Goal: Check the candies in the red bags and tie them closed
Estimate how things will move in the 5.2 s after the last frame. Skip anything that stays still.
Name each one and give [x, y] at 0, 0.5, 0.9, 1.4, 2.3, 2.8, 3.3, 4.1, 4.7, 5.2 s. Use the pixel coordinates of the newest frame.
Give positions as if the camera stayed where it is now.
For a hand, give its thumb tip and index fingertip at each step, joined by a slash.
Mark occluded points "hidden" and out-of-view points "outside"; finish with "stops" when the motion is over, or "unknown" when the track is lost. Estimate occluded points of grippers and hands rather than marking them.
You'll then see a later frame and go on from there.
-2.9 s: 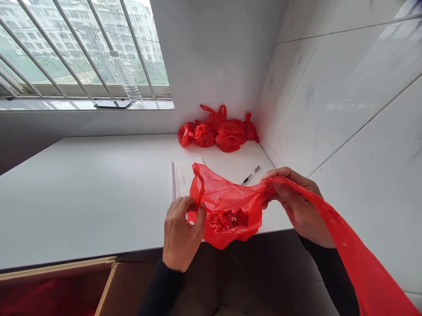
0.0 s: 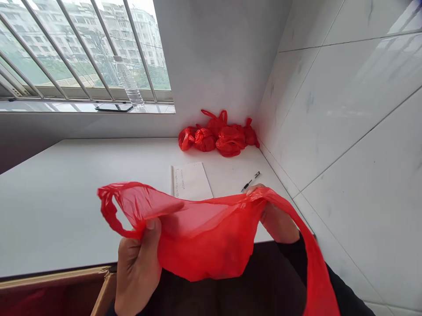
red plastic candy bag with long handle: [208, 237] [213, 225] [213, 221] [210, 226] [211, 236] [211, 240] [213, 246] [216, 242] outside hidden
left hand: [158, 218]/[172, 210] [182, 189]/[186, 203] [226, 213]/[224, 194] [208, 196]/[202, 228] [210, 222]/[210, 208] [202, 218]/[206, 211] [213, 228]/[206, 207] [203, 260]/[202, 232] outside unknown
right hand: [256, 198]/[249, 200] [237, 201]/[236, 192] [214, 203]/[219, 195] [222, 192]/[220, 194] [213, 223]/[209, 215] [210, 213]/[202, 211] [211, 204]/[208, 209] [239, 201]/[239, 205] [252, 215]/[252, 214] [246, 215]/[248, 213]

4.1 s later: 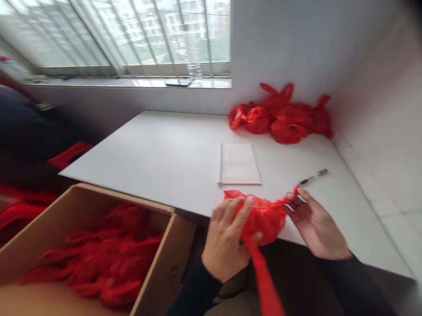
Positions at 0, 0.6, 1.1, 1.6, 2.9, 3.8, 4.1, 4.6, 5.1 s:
red plastic candy bag with long handle: [262, 220] [103, 237] hidden hidden hidden hidden hidden hidden hidden
red plastic candy bag: [239, 118] [239, 118] [239, 118] [239, 118] [239, 118] [263, 167] [270, 192] [263, 193] [265, 197]
left hand: [246, 231]/[250, 206] [95, 224]/[95, 227] unknown
right hand: [296, 189]/[294, 194] [303, 209]/[302, 207] [295, 206]/[296, 204] [281, 192]/[277, 193] [278, 191]/[271, 195] [287, 188]/[281, 181] [312, 194]/[309, 181] [317, 191]/[311, 191] [315, 192]/[306, 190]

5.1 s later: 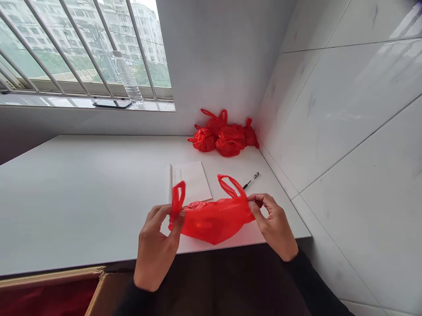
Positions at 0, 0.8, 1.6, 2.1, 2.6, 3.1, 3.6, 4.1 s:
red plastic candy bag: [212, 219] [209, 230] [204, 238] [204, 230] [198, 228] [201, 227] [200, 230] [200, 235]
left hand: [183, 212]/[184, 213] [190, 234]/[174, 234] [184, 219]/[184, 227] [184, 212]/[190, 221] [177, 213]/[181, 217] [175, 218]/[181, 223] unknown
right hand: [250, 202]/[246, 201] [230, 237]/[227, 235] [231, 244]/[218, 242] [227, 222]/[223, 215] [210, 229]/[202, 220] [227, 216]/[232, 226] [211, 233]/[213, 225] [214, 245]/[212, 234]

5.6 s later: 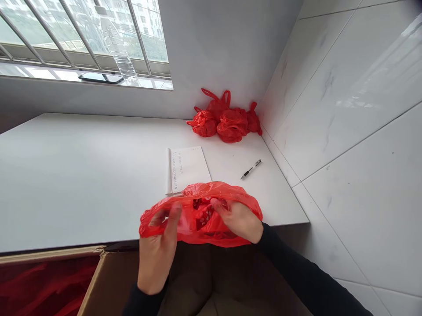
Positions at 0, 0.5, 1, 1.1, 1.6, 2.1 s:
right hand: [215, 196]/[210, 204] [215, 196]/[210, 196] [216, 193]/[211, 196] [215, 194]/[210, 196] [217, 195]/[216, 199] [190, 205]/[195, 198]

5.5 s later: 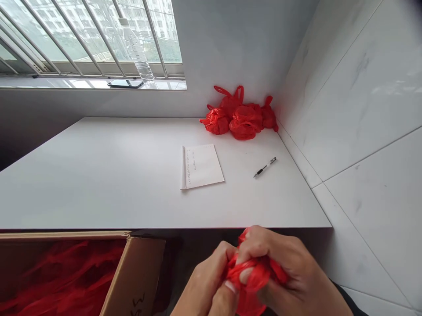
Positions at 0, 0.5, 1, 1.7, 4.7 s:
red plastic candy bag: [252, 276] [223, 261] [214, 286] [223, 273] hidden

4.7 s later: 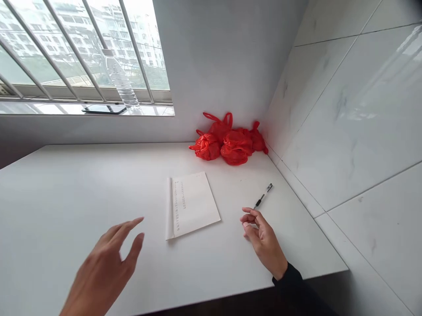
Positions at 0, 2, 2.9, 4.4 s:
red plastic candy bag: [208, 147] [205, 143] [213, 260] [235, 302]

